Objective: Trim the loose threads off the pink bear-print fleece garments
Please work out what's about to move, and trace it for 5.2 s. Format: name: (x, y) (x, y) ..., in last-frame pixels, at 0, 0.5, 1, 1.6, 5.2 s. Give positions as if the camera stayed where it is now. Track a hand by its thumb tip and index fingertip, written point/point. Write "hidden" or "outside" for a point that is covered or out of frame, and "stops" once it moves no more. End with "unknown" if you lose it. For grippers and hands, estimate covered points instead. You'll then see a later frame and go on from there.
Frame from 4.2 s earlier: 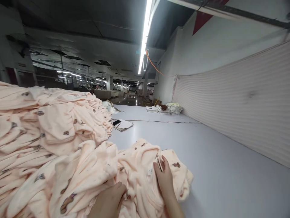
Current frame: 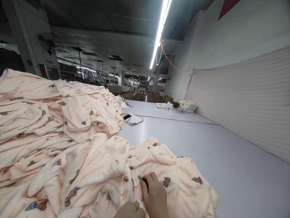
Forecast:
black thread snips: (144, 180) (146, 177) (175, 164) (187, 174) hidden
right hand: (145, 181)/(142, 181) (147, 178)/(145, 179) (170, 161)/(167, 162) (180, 171)/(182, 176) unknown

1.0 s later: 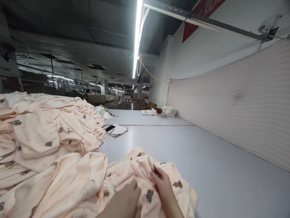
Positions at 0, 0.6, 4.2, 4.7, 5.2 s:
black thread snips: (157, 171) (167, 180) hidden hidden outside
pink bear-print fleece garment: (145, 185) (149, 186) hidden hidden (159, 207)
left hand: (140, 190)/(142, 183) outside/(145, 215) unknown
right hand: (151, 170)/(149, 171) (161, 179)/(163, 183) unknown

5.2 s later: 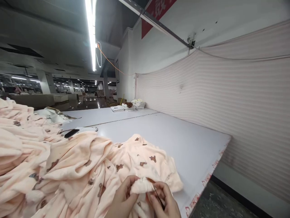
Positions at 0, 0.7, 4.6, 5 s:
black thread snips: (159, 197) (156, 190) (181, 176) (180, 177)
pink bear-print fleece garment: (138, 173) (137, 173) (144, 169) (149, 168)
left hand: (141, 192)/(141, 182) (141, 194)/(142, 181) (175, 187)/(174, 172) (162, 187)/(171, 181)
right hand: (151, 194)/(152, 189) (151, 195)/(147, 184) (176, 174)/(172, 173) (174, 173)/(172, 176)

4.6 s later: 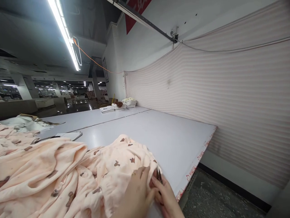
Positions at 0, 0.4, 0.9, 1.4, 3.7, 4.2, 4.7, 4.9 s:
black thread snips: (159, 176) (158, 177) (152, 192) (149, 191) (160, 166) (157, 177) (153, 191) (152, 192)
pink bear-print fleece garment: (119, 174) (123, 172) (123, 174) (123, 172) (119, 171) (122, 175) (125, 175) (125, 174)
left hand: (150, 190)/(152, 173) (135, 193)/(147, 184) (133, 192)/(139, 186) (121, 186)/(125, 182) (138, 201)/(139, 193) (144, 197)/(145, 197) (147, 195)/(144, 193) (143, 194)/(144, 191)
right hand: (153, 174)/(151, 173) (151, 174)/(150, 177) (147, 193)/(143, 188) (145, 192)/(143, 187) (157, 165)/(158, 168) unknown

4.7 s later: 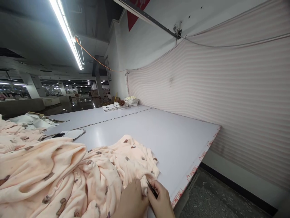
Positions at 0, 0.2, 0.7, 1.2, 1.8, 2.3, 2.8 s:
black thread snips: (152, 189) (150, 190) (149, 187) (147, 186) (146, 189) (144, 188) (143, 186)
pink bear-print fleece garment: (125, 173) (125, 172) (123, 171) (121, 172) (119, 174) (117, 175) (116, 175)
left hand: (146, 193)/(143, 191) (142, 192)/(143, 189) (140, 196)/(141, 186) (138, 200)/(141, 187) (131, 201)/(138, 187) (133, 199)/(138, 186) (135, 195)/(138, 182)
right hand: (149, 185)/(148, 190) (150, 192)/(148, 191) (152, 188)/(144, 177) (149, 186)/(143, 177) (149, 189)/(143, 182) (146, 189)/(140, 183) (144, 188)/(137, 187)

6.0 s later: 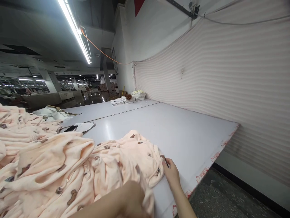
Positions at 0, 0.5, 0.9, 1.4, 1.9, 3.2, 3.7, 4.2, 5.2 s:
black thread snips: (166, 162) (158, 165) (157, 178) (153, 182) (153, 175) (140, 177) (145, 183) (142, 190) (149, 188)
pink bear-print fleece garment: (127, 167) (128, 174) (129, 170) (123, 169) (121, 168) (119, 166) (120, 169) stops
right hand: (163, 160)/(163, 160) (153, 165)/(152, 163) (152, 177)/(149, 171) (149, 183)/(146, 178) (149, 178)/(148, 171) (139, 177)/(136, 170) (141, 182)/(140, 185) (136, 189)/(135, 188) (145, 190)/(142, 193)

